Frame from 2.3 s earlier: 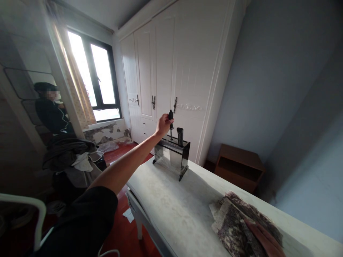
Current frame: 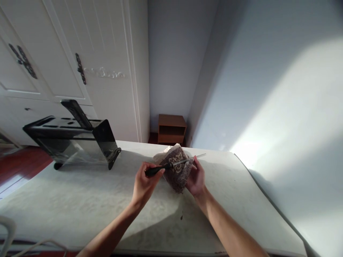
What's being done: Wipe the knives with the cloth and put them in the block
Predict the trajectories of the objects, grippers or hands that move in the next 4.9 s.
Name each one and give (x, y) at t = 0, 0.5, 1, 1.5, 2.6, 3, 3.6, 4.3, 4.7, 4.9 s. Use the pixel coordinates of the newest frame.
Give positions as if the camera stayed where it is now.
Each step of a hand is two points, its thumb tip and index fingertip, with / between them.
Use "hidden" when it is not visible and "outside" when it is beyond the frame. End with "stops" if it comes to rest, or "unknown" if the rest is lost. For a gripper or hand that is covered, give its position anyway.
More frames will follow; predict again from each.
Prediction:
black-handled honing steel: (178, 163) (185, 159) (188, 159) (185, 159) (184, 159) (184, 159) (183, 159) (183, 161) (184, 165) (185, 166)
left hand: (163, 170)/(155, 170) (167, 174)/(164, 174) (168, 168)/(167, 174) (167, 166)/(163, 174) (167, 170)/(164, 169) (166, 169)/(162, 168) (165, 167)/(162, 167) (166, 168)/(163, 168) (167, 170)/(165, 171) (167, 170)/(164, 172)
right hand: (193, 156)/(182, 157) (184, 168)/(183, 158) (177, 164)/(178, 160) (174, 166)/(175, 162) (174, 165)/(177, 161) (174, 165)/(176, 160) (176, 164)/(176, 160) (177, 170)/(176, 163) (176, 170)/(177, 164) (176, 167)/(175, 160)

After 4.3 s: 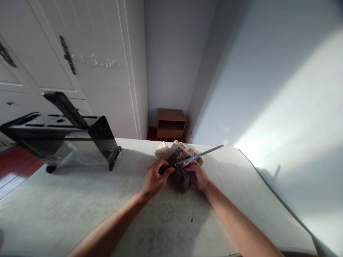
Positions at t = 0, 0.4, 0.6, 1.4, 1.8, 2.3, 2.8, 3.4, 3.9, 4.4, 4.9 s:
black-handled honing steel: (190, 159) (192, 164) (193, 166) (195, 173) (197, 178) (196, 172) (195, 161) (194, 160) (195, 169) (194, 166) (194, 165)
left hand: (172, 168)/(169, 168) (174, 170)/(171, 170) (174, 170)/(170, 171) (175, 174)/(170, 175) (176, 177)/(172, 177) (177, 176)/(173, 173) (173, 172)/(173, 164) (170, 172)/(171, 164) (167, 174)/(172, 170) (168, 174)/(170, 171) (169, 175)/(169, 168)
right hand: (185, 170)/(183, 162) (184, 170)/(184, 163) (184, 167)/(182, 159) (181, 170)/(179, 167) (182, 172)/(180, 170) (183, 167)/(181, 166) (182, 167)/(182, 165) (183, 167)/(181, 165) (181, 164)/(181, 165) (181, 163)/(179, 163) (181, 164)/(180, 166)

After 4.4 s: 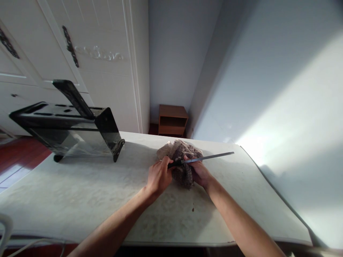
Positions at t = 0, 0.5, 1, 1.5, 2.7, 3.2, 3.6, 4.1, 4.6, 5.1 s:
black-handled honing steel: (196, 160) (196, 159) (197, 162) (198, 164) (182, 139) (186, 148) (188, 152) (186, 155) (184, 158) (179, 154)
brown patterned cloth: (182, 160) (182, 159) (183, 159) (183, 158) (183, 160) (183, 159) (182, 158) (183, 159) (191, 153) (202, 151)
left hand: (170, 167)/(172, 163) (171, 168)/(171, 161) (172, 168)/(173, 163) (175, 168)/(174, 163) (171, 155)/(170, 162) (174, 156)/(173, 169) (177, 160)/(172, 172) (176, 161)/(169, 172) (175, 161)/(168, 171) (166, 158)/(166, 154)
right hand: (184, 156)/(181, 157) (183, 157)/(182, 159) (183, 156)/(182, 157) (183, 157)/(183, 157) (187, 156)/(183, 155) (190, 154)/(183, 154) (185, 164)/(184, 157) (184, 160)/(185, 153) (200, 149)/(203, 147) (210, 148)/(212, 146)

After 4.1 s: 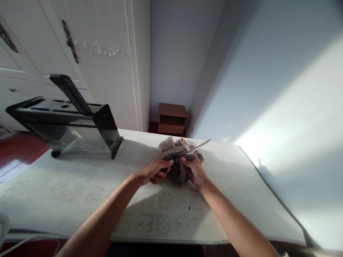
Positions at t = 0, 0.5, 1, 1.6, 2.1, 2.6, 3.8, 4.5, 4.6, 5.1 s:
black-handled honing steel: (184, 154) (182, 157) (178, 153) (176, 151) (175, 141) (183, 139) (198, 148) (201, 148) (201, 147) (202, 145)
brown patterned cloth: (181, 158) (189, 153) (200, 150) (201, 150) (195, 152) (187, 157) (188, 157) (189, 161) (189, 162) (187, 159)
left hand: (174, 160)/(167, 171) (173, 160)/(165, 169) (164, 156)/(164, 152) (162, 154)/(161, 151) (166, 152)/(165, 154) (172, 160)/(173, 151) (173, 160)/(174, 164) (181, 175)/(181, 179) (182, 178)/(182, 182) (183, 172)/(178, 170)
right hand: (182, 159)/(184, 152) (199, 149)/(201, 146) (209, 147)/(211, 145) (211, 146)/(213, 145) (202, 147)/(200, 145) (187, 152)/(181, 149) (196, 149)/(194, 147) (197, 148)/(193, 148) (198, 148)/(193, 149) (192, 154)/(190, 153)

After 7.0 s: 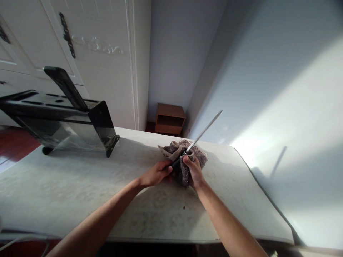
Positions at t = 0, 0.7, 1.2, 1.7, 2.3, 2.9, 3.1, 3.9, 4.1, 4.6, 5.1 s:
black-handled honing steel: (191, 146) (187, 147) (187, 148) (187, 148) (185, 146) (185, 149) (181, 144) (178, 153) (180, 156) (170, 153) (161, 147)
left hand: (177, 168)/(174, 173) (177, 167)/(174, 171) (174, 162)/(170, 168) (172, 159)/(168, 169) (170, 160)/(167, 166) (166, 161)/(164, 159) (165, 159)/(162, 156) (167, 160)/(166, 160) (169, 161)/(167, 160) (155, 147)/(151, 149) (140, 139)/(140, 138)
right hand: (183, 157)/(182, 160) (177, 159)/(180, 150) (174, 161)/(177, 152) (173, 161)/(176, 154) (176, 159)/(176, 157) (172, 162)/(172, 159) (173, 162)/(172, 157) (194, 150)/(183, 151) (187, 154)/(184, 152) (198, 150)/(194, 148) (193, 151)/(191, 150)

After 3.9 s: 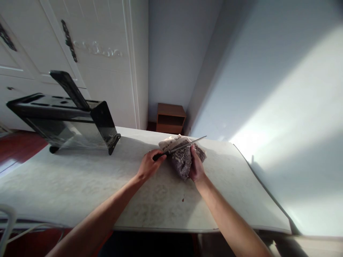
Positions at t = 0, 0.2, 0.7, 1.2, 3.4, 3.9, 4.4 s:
black-handled honing steel: (177, 149) (178, 152) (169, 149) (160, 144) outside (5, 42) (7, 41)
left hand: (166, 156)/(165, 156) (168, 157)/(166, 156) (154, 144)/(150, 146) (139, 136)/(140, 135) outside outside outside
right hand: (191, 145)/(181, 147) (185, 150)/(182, 148) (196, 146)/(192, 145) (191, 147)/(190, 146) unknown

